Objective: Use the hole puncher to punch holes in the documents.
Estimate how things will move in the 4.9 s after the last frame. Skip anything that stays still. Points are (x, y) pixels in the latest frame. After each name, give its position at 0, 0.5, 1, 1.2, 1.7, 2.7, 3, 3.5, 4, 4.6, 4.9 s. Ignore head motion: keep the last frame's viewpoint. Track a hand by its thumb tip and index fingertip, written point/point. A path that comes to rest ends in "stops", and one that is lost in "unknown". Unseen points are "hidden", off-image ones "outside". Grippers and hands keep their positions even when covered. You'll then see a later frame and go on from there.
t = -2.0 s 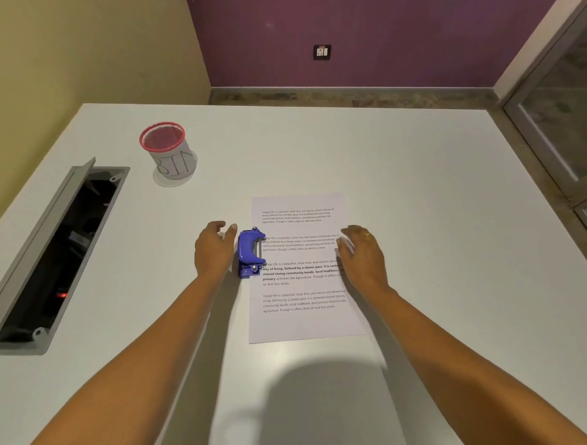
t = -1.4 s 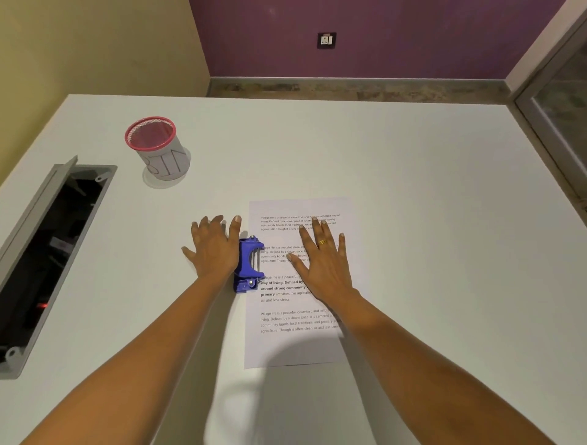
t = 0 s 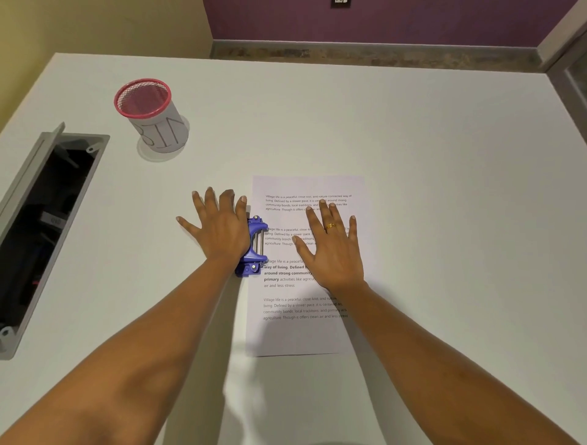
blue hole puncher: (254, 247) (254, 247) (254, 247) (254, 247) (254, 246) (254, 246) (252, 246) (216, 244) (177, 243) stops
left hand: (238, 199)/(231, 193) (236, 201)/(230, 193) (234, 205)/(230, 196) (234, 205)/(230, 196) (236, 203)/(231, 196) (249, 208)/(236, 205) (251, 229)/(241, 225) (212, 228)/(204, 222) (171, 223)/(155, 214) (273, 235)/(247, 222) (264, 242)/(260, 238)

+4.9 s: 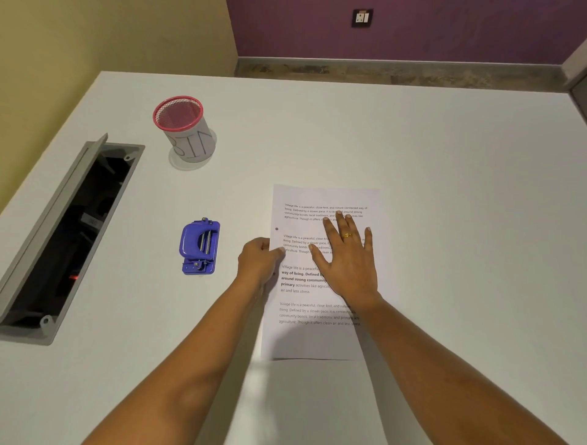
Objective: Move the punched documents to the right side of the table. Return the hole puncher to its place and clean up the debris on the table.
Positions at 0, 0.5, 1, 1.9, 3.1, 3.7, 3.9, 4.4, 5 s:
printed white paper documents: (326, 268) (323, 272) (356, 253) (436, 208) (544, 144) stops
left hand: (282, 249)/(278, 245) (273, 260)/(280, 254) (273, 261)/(280, 265) (389, 263)/(385, 252) (513, 168)/(497, 164) (522, 178)/(490, 173) (521, 218)/(495, 218) (469, 304)/(439, 298) (268, 325)/(259, 325)
right hand: (313, 245)/(329, 217) (360, 258)/(379, 235) (429, 288)/(431, 277) (509, 275)/(486, 275) outside outside outside (531, 315)/(535, 289) (345, 324)/(359, 294)

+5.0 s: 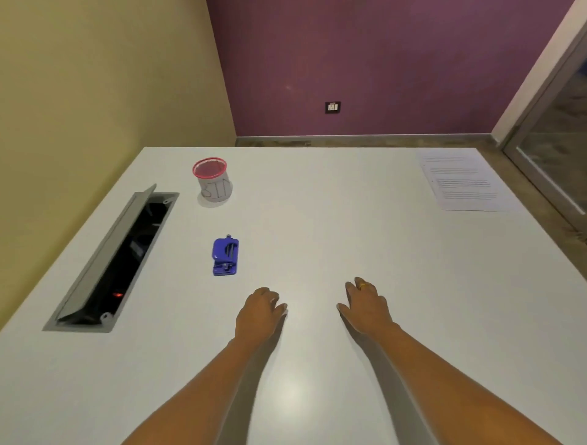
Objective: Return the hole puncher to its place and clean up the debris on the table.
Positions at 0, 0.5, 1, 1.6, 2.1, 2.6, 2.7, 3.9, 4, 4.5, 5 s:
blue hole puncher: (226, 255) (226, 255) (229, 255) (252, 254) (225, 254) (198, 261) (194, 262) (183, 257) stops
left hand: (283, 301)/(275, 305) (206, 258)/(210, 260) (226, 251)/(222, 249) (248, 250)/(244, 249) (217, 250)/(217, 249) (188, 257)/(188, 256) (186, 256)/(184, 254) (217, 270)/(218, 259) stops
right hand: (339, 300)/(347, 281) (291, 292)/(301, 270) (287, 278)/(295, 258) (287, 279)/(294, 258) (286, 279)/(294, 258) (287, 278)/(294, 258) (286, 277)/(294, 258) (232, 275)/(230, 262) (222, 276)/(224, 264) (242, 277)/(236, 279) (282, 258)/(274, 259)

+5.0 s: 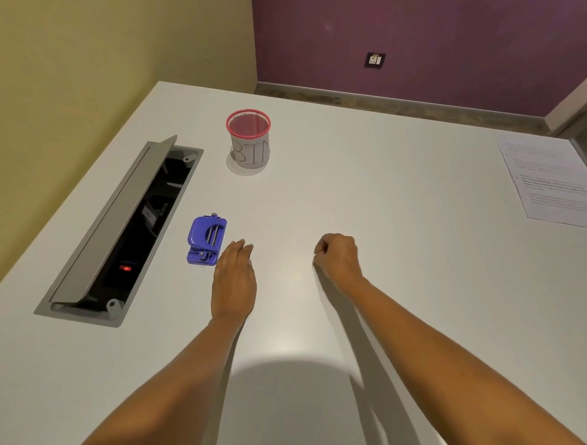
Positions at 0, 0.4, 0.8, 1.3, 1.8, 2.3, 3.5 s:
left hand: (246, 261)/(248, 247) (261, 232)/(259, 218) (262, 218)/(259, 206) (261, 218)/(259, 207) (262, 218)/(259, 207) (262, 218)/(259, 207) (269, 301)/(263, 273)
right hand: (331, 257)/(319, 256) (320, 228)/(317, 225) (279, 137)/(275, 137) (254, 111)/(250, 108) (256, 108)/(248, 105) (256, 108)/(256, 106) (292, 307)/(303, 275)

